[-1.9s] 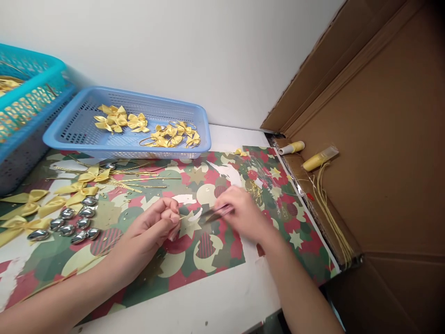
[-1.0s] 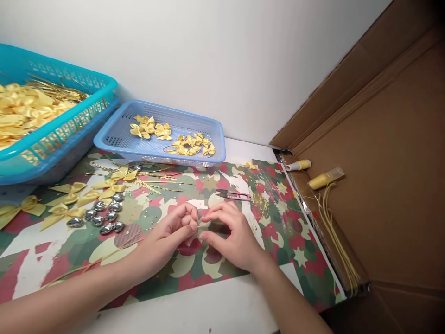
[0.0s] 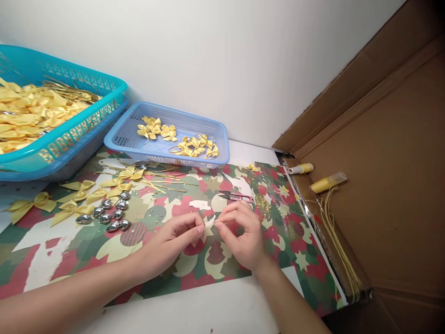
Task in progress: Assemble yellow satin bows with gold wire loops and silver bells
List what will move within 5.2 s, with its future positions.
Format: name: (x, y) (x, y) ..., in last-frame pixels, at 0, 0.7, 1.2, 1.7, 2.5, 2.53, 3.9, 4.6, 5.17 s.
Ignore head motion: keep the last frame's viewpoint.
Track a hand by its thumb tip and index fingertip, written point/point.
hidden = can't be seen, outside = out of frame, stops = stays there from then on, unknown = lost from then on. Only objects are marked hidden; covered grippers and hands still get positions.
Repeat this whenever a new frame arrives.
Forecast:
thin gold cord: (209, 224) (209, 226) (210, 231) (208, 233) (205, 229) (205, 229) (199, 233) (199, 228) (198, 227)
left hand: (208, 225)/(196, 242) (209, 226)/(211, 230) (210, 235)/(213, 239) (208, 231)/(207, 242) (200, 224)/(193, 241) (200, 224)/(193, 241) (195, 228)/(184, 239) (194, 223)/(186, 236) (193, 222)/(186, 233)
right hand: (220, 221)/(218, 229) (214, 229)/(210, 239) (215, 228)/(210, 236) (205, 237)/(207, 233) (208, 226)/(212, 234) (208, 226)/(213, 234) (203, 228)/(208, 235) (200, 232)/(206, 234) (201, 234)/(211, 235)

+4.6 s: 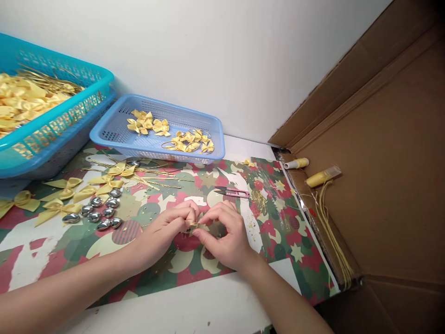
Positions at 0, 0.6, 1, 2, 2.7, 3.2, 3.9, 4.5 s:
thin gold cord: (194, 225) (193, 223) (193, 222) (200, 218) (197, 221) (198, 219) (197, 226) (200, 226)
left hand: (189, 220)/(180, 232) (188, 218)/(181, 230) (188, 215)/(181, 225) (191, 214)/(193, 221) stops
right hand: (195, 229)/(201, 230) (196, 230)/(206, 231) (194, 227)/(198, 225) (209, 217)/(209, 219) (203, 226)/(203, 217) (207, 217)/(206, 213) (204, 227)/(206, 219) (211, 227)/(213, 221)

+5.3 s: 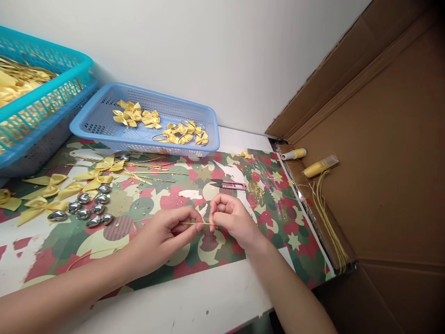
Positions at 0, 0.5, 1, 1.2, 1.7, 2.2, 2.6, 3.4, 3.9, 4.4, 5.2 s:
thin gold cord: (204, 224) (205, 221) (205, 221) (205, 220) (203, 220) (202, 221) (205, 221) (202, 221) (207, 217) (203, 218) (178, 220)
left hand: (202, 224)/(199, 237) (202, 220)/(197, 233) (201, 222)/(196, 234) (200, 219)/(194, 232) (201, 219)/(196, 230) (199, 219)/(195, 231) (199, 218)/(191, 231) (191, 219)/(172, 233) (191, 220)/(172, 233) (201, 217)/(207, 214) (203, 214)/(197, 230)
right hand: (213, 220)/(214, 214) (218, 217)/(212, 212) (216, 222)/(212, 213) (218, 222)/(214, 211) (218, 217)/(208, 220) (210, 223)/(208, 231) (215, 220)/(214, 230) (218, 220)/(219, 229) (220, 214)/(222, 224) (208, 214)/(209, 225) (225, 192)/(225, 187)

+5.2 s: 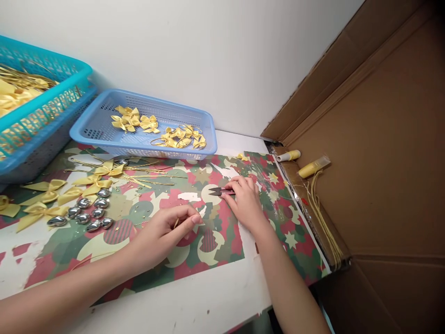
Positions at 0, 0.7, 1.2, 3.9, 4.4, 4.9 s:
pink thread snips: (224, 191) (212, 206) (211, 211) (229, 192) stops
thin gold cord: (178, 222) (177, 220) (181, 217) (211, 214) (145, 311) (161, 282)
left hand: (203, 215)/(196, 231) (199, 214)/(195, 230) (196, 213)/(189, 230) outside (99, 191)/(98, 197) (104, 183)/(107, 188)
right hand: (223, 194)/(223, 189) (218, 207)/(215, 210) (217, 212)/(216, 217) (293, 108)/(276, 112) (189, 204)/(171, 176) (168, 215)/(173, 221)

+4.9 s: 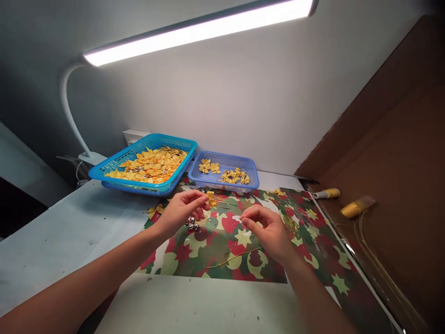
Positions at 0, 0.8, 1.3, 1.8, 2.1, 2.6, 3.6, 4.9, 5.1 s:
thin gold cord: (238, 255) (230, 252) (228, 251) (228, 249) (230, 251) (228, 253) stops
yellow satin bow: (209, 199) (226, 219) (231, 222) (229, 223) (227, 222) (226, 223) (229, 227) stops
left hand: (209, 199)/(207, 202) (227, 221)/(225, 220) (226, 228)/(225, 220) (226, 227)/(229, 226) (227, 222)/(225, 218) (227, 224)/(227, 216) (228, 226)/(228, 220) (229, 228)/(230, 222) (231, 230)/(232, 224)
right hand: (242, 218)/(242, 223) (235, 221)/(235, 224) (236, 224)/(234, 224) (231, 229)/(230, 230) (240, 223)/(239, 224) (239, 226)/(238, 227) (233, 231)/(233, 236) stops

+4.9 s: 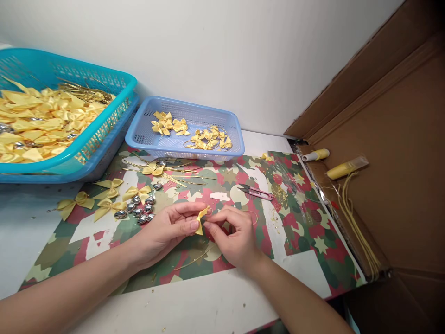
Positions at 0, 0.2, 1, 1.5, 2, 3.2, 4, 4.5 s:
thin gold cord: (197, 257) (196, 257) (197, 258) (196, 262) (194, 263) (302, 239) (202, 250) (207, 246)
yellow satin bow: (202, 220) (202, 221) (206, 218) (203, 223) (202, 220) (192, 209) hidden hidden
left hand: (202, 222)/(204, 208) (204, 225)/(207, 210) (207, 224)/(211, 206) (205, 227)/(214, 211) (206, 225)/(214, 206) (188, 217)/(202, 204) (203, 212)/(202, 201) (204, 217)/(200, 206)
right hand: (208, 222)/(207, 229) (207, 222)/(207, 230) (216, 217)/(211, 217) (212, 216)/(206, 222) (209, 219)/(206, 215) outside (203, 224)/(206, 221) (204, 223)/(208, 223)

